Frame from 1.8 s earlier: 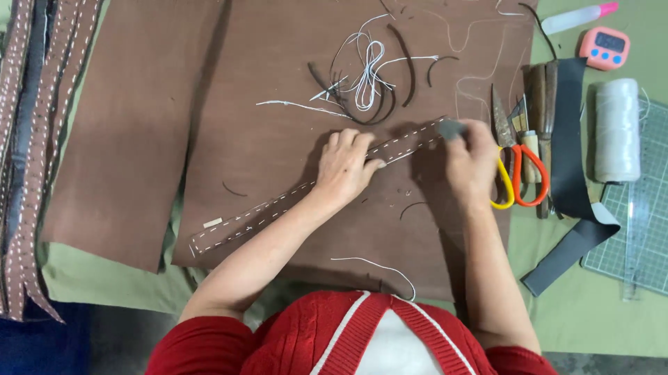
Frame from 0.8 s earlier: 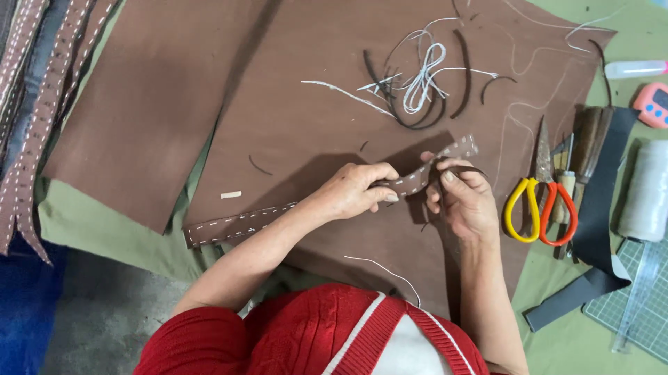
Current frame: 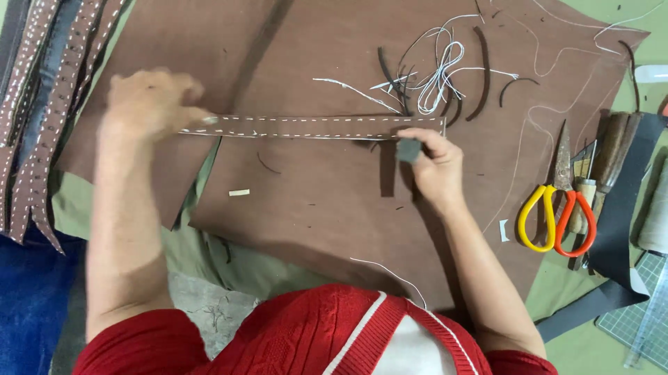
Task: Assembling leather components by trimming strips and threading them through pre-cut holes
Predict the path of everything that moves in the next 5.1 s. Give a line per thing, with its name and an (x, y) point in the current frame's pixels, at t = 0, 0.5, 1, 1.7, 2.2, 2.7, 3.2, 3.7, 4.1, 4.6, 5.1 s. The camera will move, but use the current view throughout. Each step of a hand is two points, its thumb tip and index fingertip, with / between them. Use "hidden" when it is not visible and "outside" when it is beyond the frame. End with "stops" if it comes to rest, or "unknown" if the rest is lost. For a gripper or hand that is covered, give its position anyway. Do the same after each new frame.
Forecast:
short brown leather strip with dark gray back: (402, 153) (410, 155) (477, 123) (454, 116) (440, 110) (428, 111) (430, 115) (431, 108) (445, 101) (437, 98) (439, 104)
left hand: (220, 119)/(209, 91) (434, 133)/(432, 131) (433, 119)/(436, 112) (430, 121)/(430, 114) (427, 121)/(427, 115) (425, 126)/(428, 118) (426, 121)/(429, 103) (429, 116)/(440, 81) (430, 106)/(433, 80) (427, 96)/(428, 77) (432, 105)/(436, 87)
right hand: (408, 146)/(405, 134) (406, 156)/(408, 143) (490, 114)/(492, 110) (461, 98)/(471, 83) (455, 103)/(459, 89) (436, 113)/(441, 88) (430, 128)/(443, 91) (434, 125)/(449, 85) (444, 118)/(455, 100) (445, 115)/(448, 106) (448, 114)/(457, 110)

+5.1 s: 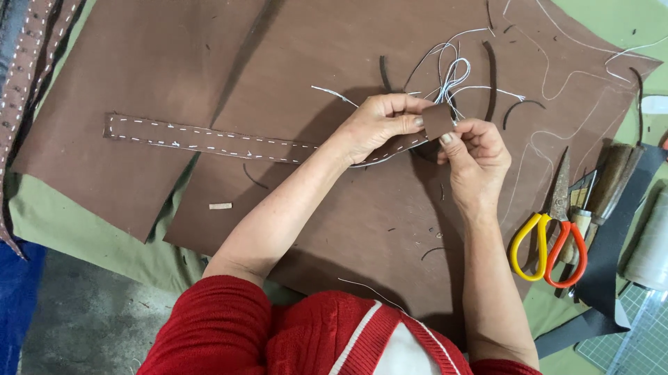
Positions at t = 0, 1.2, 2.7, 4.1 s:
short brown leather strip with dark gray back: (438, 122) (450, 114) (493, 119) (517, 141)
left hand: (431, 125)/(436, 104) (435, 124)/(441, 99) (438, 131)/(441, 109) (447, 138)/(439, 119)
right hand: (446, 133)/(456, 129) (463, 131)/(484, 102) (506, 122)/(511, 112) (492, 134)/(500, 115)

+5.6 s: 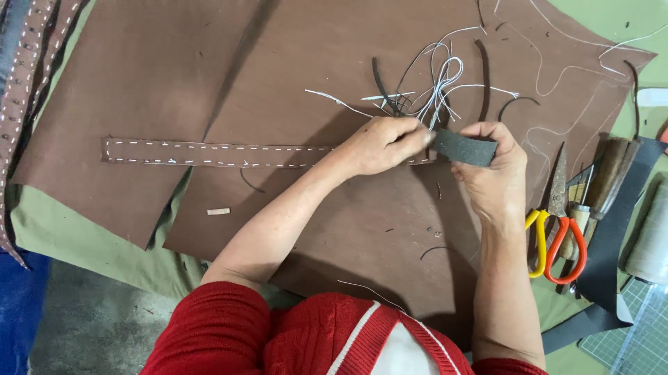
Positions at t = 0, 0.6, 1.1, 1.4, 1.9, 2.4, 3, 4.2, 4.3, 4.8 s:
long brown leather strap with white stitching: (269, 157) (272, 159) (272, 159) (273, 159) (272, 160) (274, 162) (279, 162) (283, 162) (283, 162) (295, 161)
short brown leather strip with dark gray back: (468, 149) (468, 152) (483, 129) (491, 124) (487, 131) (484, 131) (461, 133) (447, 130) (445, 132) (460, 137)
left hand: (431, 142)/(431, 140) (433, 156)/(434, 145) (431, 153)/(432, 143) (430, 153)/(432, 141) (432, 150)/(433, 132) (433, 151)/(435, 135) (435, 151)/(438, 139) (438, 139)/(437, 128) (437, 140)/(436, 128) (432, 139)/(433, 141)
right hand: (455, 158)/(466, 135) (450, 160)/(461, 135) (468, 127)/(464, 121) (468, 127)/(462, 124) (470, 121)/(462, 140) (470, 125)/(463, 136) (449, 132)/(445, 137) (451, 135)/(451, 127) (445, 139)/(446, 131) (467, 130)/(464, 136)

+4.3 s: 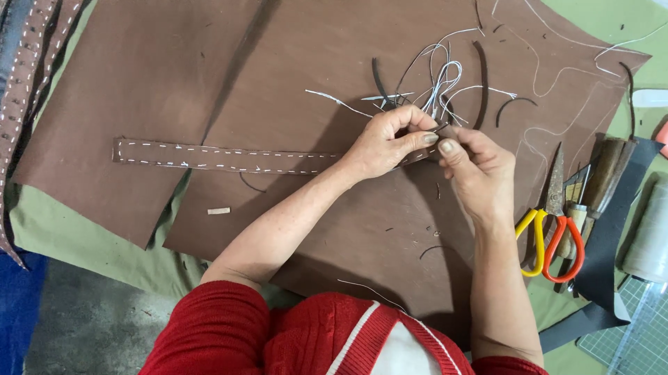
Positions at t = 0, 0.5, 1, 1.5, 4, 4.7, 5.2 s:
long brown leather strap with white stitching: (283, 162) (294, 161) (294, 165) (299, 169) (281, 172) stops
short brown leather strip with dark gray back: (444, 132) (458, 137) (454, 136) (460, 136) (422, 154) (425, 147) (421, 147)
left hand: (435, 140)/(435, 129) (430, 139)/(431, 141) (430, 145)/(430, 139) (435, 142)/(436, 128) (406, 118)/(415, 117) (406, 115)/(414, 112) (409, 121)/(413, 118)
right hand: (443, 140)/(444, 131) (465, 130)/(462, 136) (460, 127)/(458, 135) (468, 123)/(464, 130) (496, 288)/(493, 273) (449, 147)/(449, 128) (488, 91)/(487, 75)

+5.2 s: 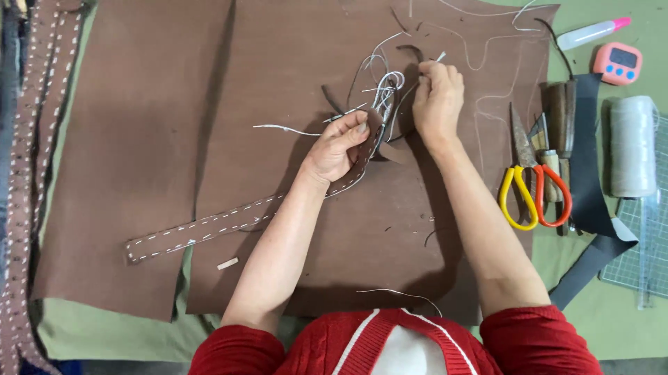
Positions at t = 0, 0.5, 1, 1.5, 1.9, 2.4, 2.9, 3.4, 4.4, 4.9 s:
long brown leather strap with white stitching: (271, 207) (273, 208) (284, 205) (281, 204) (281, 204) (282, 205) (297, 199) (287, 211) (281, 212) (286, 207)
short brown leather strip with dark gray back: (386, 149) (390, 148) (395, 121) (395, 119) (392, 120) (399, 122) (423, 110) (407, 129) (381, 118) (395, 124)
left hand: (368, 130)/(370, 126) (368, 131)/(369, 123) (386, 125)/(385, 119) (395, 133)/(390, 121) (396, 136)/(391, 123) (394, 131)/(393, 121) (400, 144)/(390, 136) (377, 120)/(390, 116) (368, 112)/(345, 80) (371, 112)/(368, 101)
right hand: (429, 81)/(423, 68) (422, 88)/(420, 77) (416, 107)/(401, 106) (408, 113)/(406, 110) (403, 117)/(409, 109) (401, 121)/(401, 125) (430, 102)/(428, 109) (417, 122)/(412, 118) (399, 135)/(397, 130) (406, 121)/(402, 119)

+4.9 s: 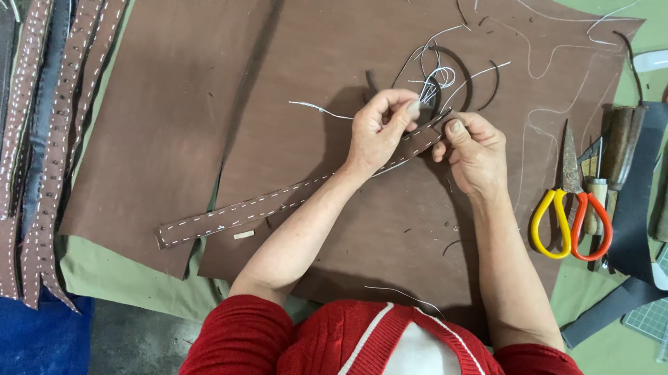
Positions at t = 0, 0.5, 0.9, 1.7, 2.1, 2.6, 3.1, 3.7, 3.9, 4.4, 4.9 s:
short brown leather strip with dark gray back: (438, 123) (437, 125) (421, 119) (436, 120) (438, 120) (457, 117) (510, 99) (482, 101) (457, 110) (456, 114) (455, 120)
left hand: (417, 106)/(416, 94) (433, 130)/(429, 119) (415, 107)/(414, 99) (421, 110)/(420, 101) (424, 112)/(423, 102) (440, 132)/(436, 121) (444, 147)/(442, 134) (447, 135)/(441, 104) (442, 129)/(439, 114) (430, 129)/(432, 124) (432, 126)/(431, 115)
right hand: (451, 121)/(446, 119) (447, 123)/(443, 120) (429, 134)/(429, 125) (438, 127)/(438, 119) (438, 127)/(438, 120) (470, 112)/(470, 107) (516, 99)/(518, 101) (476, 114)/(480, 110) (453, 121)/(457, 116) (463, 117)/(466, 110) (467, 116)/(471, 108)

